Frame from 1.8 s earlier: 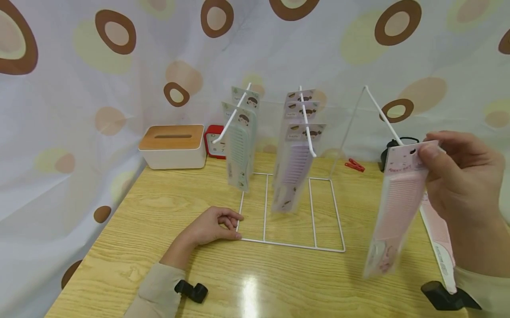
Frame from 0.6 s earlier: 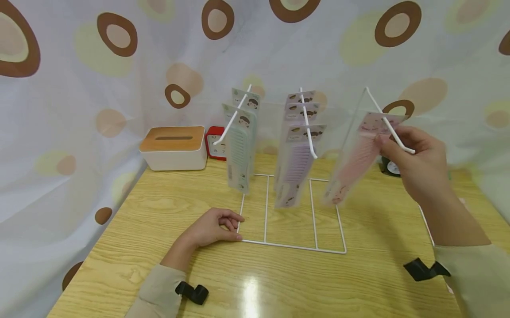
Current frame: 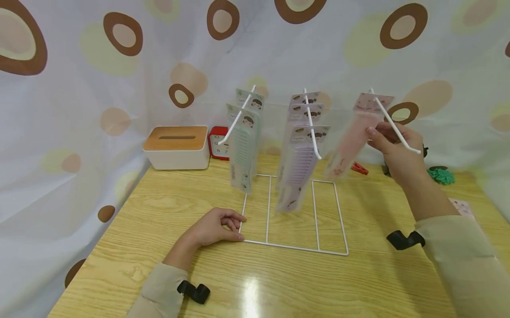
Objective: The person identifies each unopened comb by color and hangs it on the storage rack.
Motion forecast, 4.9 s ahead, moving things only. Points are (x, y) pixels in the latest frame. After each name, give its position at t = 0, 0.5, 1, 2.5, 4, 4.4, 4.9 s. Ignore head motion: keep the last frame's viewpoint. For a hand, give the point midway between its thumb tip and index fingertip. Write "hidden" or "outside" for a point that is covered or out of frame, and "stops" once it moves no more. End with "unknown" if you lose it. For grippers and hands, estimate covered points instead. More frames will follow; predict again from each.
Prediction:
pink comb in clear packaging: (448, 242) (448, 242) (448, 242) (443, 250) (415, 238) (416, 221) (396, 199)
right hand: (371, 130) (380, 137) (401, 167) (414, 204) (420, 179) (429, 175) (414, 152)

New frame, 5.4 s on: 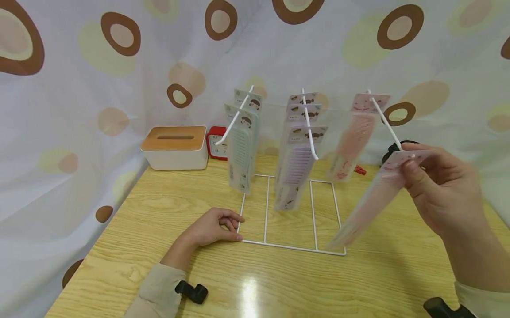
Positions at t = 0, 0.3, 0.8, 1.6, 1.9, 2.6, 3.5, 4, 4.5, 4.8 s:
pink comb in clear packaging: (375, 200) (380, 194) (384, 206) (361, 152) stops
pink comb in clear packaging: (470, 232) (470, 232) (470, 232) (470, 232) (470, 232) (470, 232) (479, 257) (469, 260) (460, 256) (442, 250)
right hand: (404, 157) (407, 162) (400, 159) (378, 147) (381, 155) (410, 187) (445, 203) (438, 206) (425, 193) (423, 184)

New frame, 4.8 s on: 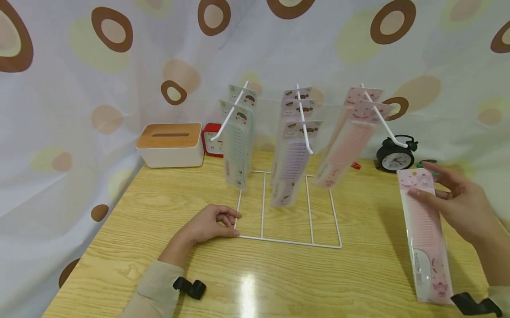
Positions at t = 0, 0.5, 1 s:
pink comb in clear packaging: (426, 235) (398, 218) (388, 201)
right hand: (415, 178) (413, 171) (406, 156)

